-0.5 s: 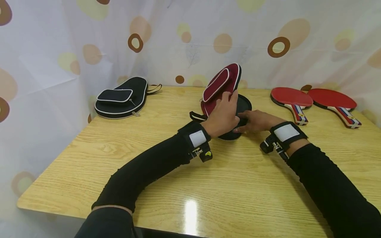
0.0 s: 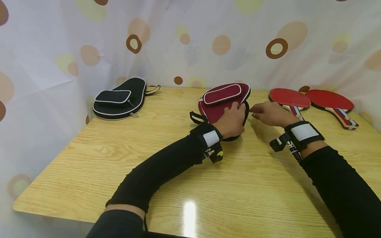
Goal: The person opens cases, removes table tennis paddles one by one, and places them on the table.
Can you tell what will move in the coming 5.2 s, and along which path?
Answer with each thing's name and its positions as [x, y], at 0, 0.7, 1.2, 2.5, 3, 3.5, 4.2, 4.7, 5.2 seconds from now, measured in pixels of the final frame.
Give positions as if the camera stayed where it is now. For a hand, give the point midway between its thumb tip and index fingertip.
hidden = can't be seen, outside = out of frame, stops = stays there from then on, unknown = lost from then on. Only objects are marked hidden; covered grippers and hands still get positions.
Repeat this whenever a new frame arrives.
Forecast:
maroon paddle case with white trim: [224, 107] [223, 113] [222, 112] [216, 111] [214, 110] [210, 112] stops
left hand: [246, 115] [224, 116] [212, 117] [211, 123] [212, 123] [208, 128] [199, 127] stops
right hand: [252, 114] [232, 123] [222, 138] unknown

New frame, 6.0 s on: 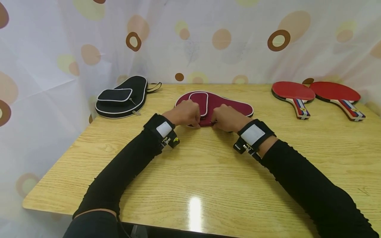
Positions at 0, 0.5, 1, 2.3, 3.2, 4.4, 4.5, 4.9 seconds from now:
right hand: [217, 128] [219, 123] [220, 121] [225, 121] [228, 124] [213, 127] [214, 127] [217, 126]

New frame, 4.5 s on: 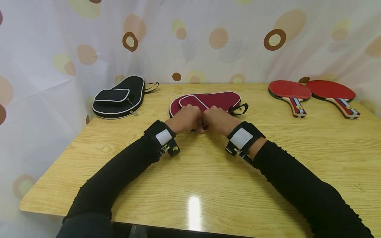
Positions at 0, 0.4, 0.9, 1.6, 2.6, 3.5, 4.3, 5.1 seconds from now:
left hand: [207, 128] [200, 130] [189, 128] [194, 129] [197, 128] [198, 122] [203, 127] [206, 130]
right hand: [211, 126] [214, 126] [214, 128] [204, 123] [205, 124] [208, 124] [215, 123] [217, 126]

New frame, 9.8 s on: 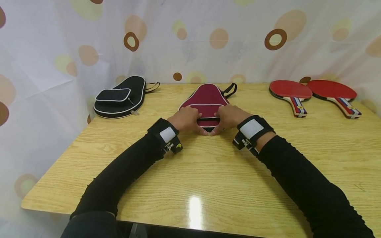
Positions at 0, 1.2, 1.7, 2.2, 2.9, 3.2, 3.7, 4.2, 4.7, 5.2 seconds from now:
maroon paddle case with white trim: [207, 107] [207, 103] [207, 101] [208, 100] [207, 99] [207, 100] [207, 100] [201, 100] [196, 100] [187, 100]
left hand: [208, 126] [209, 119] [210, 116] [209, 114] [212, 115] [222, 116] [222, 115] [217, 114] [211, 114] [202, 114]
right hand: [218, 127] [217, 119] [217, 116] [217, 114] [219, 111] [224, 109] [226, 110] stops

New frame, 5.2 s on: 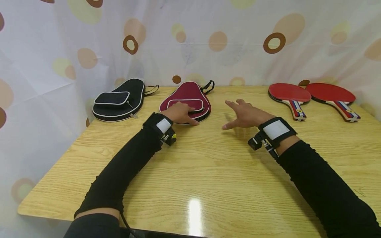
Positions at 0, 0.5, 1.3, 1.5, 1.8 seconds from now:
maroon paddle case with white trim: [186, 102] [178, 103] [166, 103] stops
left hand: [202, 117] [192, 116] [180, 116] [179, 115] unknown

